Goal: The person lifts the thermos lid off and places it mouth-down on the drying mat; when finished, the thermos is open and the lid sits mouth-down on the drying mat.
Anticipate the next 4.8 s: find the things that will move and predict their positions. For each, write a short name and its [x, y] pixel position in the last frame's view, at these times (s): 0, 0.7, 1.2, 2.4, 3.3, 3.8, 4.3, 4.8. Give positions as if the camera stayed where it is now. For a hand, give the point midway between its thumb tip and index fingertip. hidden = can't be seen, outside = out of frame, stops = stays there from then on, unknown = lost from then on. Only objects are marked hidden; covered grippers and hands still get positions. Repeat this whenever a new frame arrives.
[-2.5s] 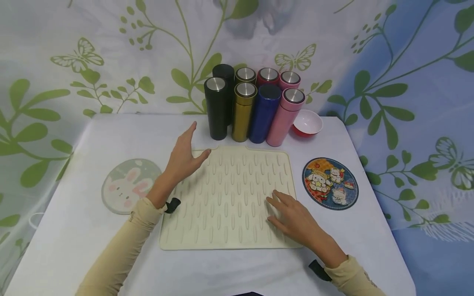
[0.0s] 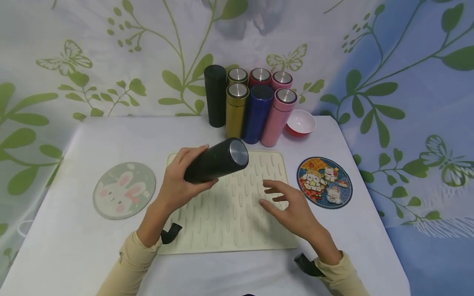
black thermos body: [207, 165] [205, 189] [199, 194] [200, 207] [202, 193] [200, 202] [202, 210] [202, 213]
black lid with silver top: [234, 155] [252, 186] [246, 190] [235, 208] [252, 192] [247, 203] [244, 215] [237, 214]
left hand: [214, 166] [229, 189] [222, 194] [218, 209] [226, 193] [222, 203] [223, 212] [223, 214]
right hand: [264, 193] [246, 184] [240, 189] [228, 214] [244, 190] [241, 203] [237, 218] [235, 217]

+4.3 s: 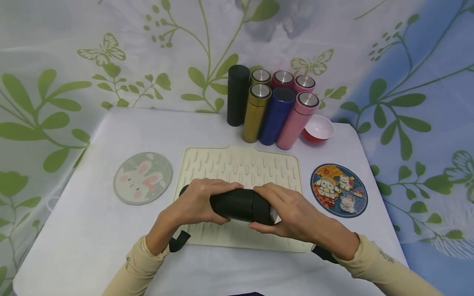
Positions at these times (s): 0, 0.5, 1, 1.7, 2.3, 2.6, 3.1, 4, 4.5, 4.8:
black thermos body: [218, 202] [219, 205] [216, 189] [217, 189] [218, 182] [216, 187] [198, 175] [157, 167] [153, 168] [151, 166]
black lid with silver top: [264, 208] [257, 206] [267, 190] [261, 192] [269, 182] [263, 185] [259, 179] [220, 169] [208, 162] [204, 160]
left hand: [238, 206] [239, 209] [238, 189] [237, 195] [242, 182] [236, 189] [204, 178] [165, 165] [161, 164] [159, 164]
right hand: [254, 212] [252, 211] [258, 185] [250, 200] [261, 176] [255, 186] [251, 182] [216, 171] [205, 162] [202, 161]

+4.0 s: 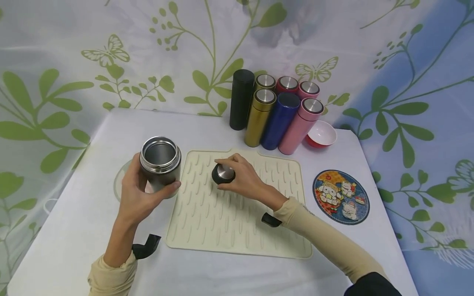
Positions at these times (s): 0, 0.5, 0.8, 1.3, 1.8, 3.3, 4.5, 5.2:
black thermos body: [161, 171] [157, 171] [155, 169] [154, 171] [143, 165] [117, 97] [120, 97] [121, 98]
black lid with silver top: [224, 173] [211, 166] stops
left hand: [170, 169] [166, 168] [164, 168] [162, 169] [149, 164] [118, 91] [114, 89] [137, 122]
right hand: [219, 175] [208, 165] [204, 164] [209, 163] [243, 181] [274, 211] stops

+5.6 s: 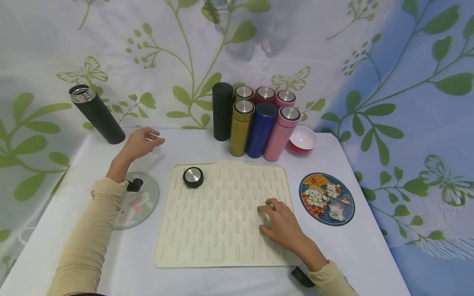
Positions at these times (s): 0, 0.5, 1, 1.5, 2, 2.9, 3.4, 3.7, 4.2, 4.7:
black thermos body with strainer: [222, 117] [222, 117] [222, 119] [216, 119] [206, 115] [192, 145] [196, 165] [194, 178] [201, 197] [195, 209]
all-black thermos lid: [222, 91] [222, 91] [222, 93] [215, 96] [199, 89] [203, 123] [219, 156] [232, 175] [250, 196] [242, 206]
left hand: [164, 137] [213, 116] [225, 108] [220, 110] [210, 105] [203, 138] [207, 163] [215, 177] [228, 196] [220, 207]
right hand: [262, 218] [262, 218] [263, 218] [262, 217] [262, 218] [263, 218] [263, 204] [257, 195] [245, 194] [237, 207]

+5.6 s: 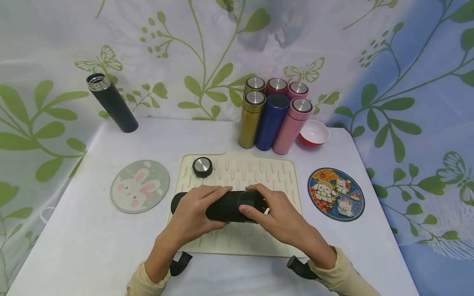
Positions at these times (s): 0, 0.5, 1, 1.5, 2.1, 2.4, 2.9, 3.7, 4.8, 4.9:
black thermos body with strainer: [209, 205] [205, 206] [205, 207] [206, 208] [194, 196] [177, 192] [157, 190] [148, 190] [146, 187] [146, 185]
all-black thermos lid: [255, 206] [248, 205] [246, 206] [248, 206] [254, 197] [240, 202] [218, 207] [195, 204] stops
left hand: [233, 207] [229, 209] [229, 210] [230, 210] [204, 197] [189, 192] [167, 185] [157, 186] [150, 181] [150, 179]
right hand: [245, 199] [241, 214] [240, 207] [240, 204] [249, 200] [237, 206] [215, 208] [194, 206] [241, 199] [249, 201]

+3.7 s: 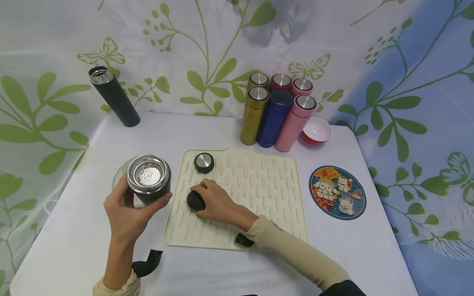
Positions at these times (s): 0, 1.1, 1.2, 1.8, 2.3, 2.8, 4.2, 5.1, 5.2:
black thermos body with strainer: [151, 186] [149, 182] [149, 181] [124, 147] [103, 124] [107, 117] [109, 115] stops
left hand: [160, 182] [153, 177] [152, 174] [125, 141] [103, 116] [107, 108] [102, 107] [196, 118] [208, 118]
right hand: [195, 201] [242, 196] [250, 198] [280, 209] [282, 214] stops

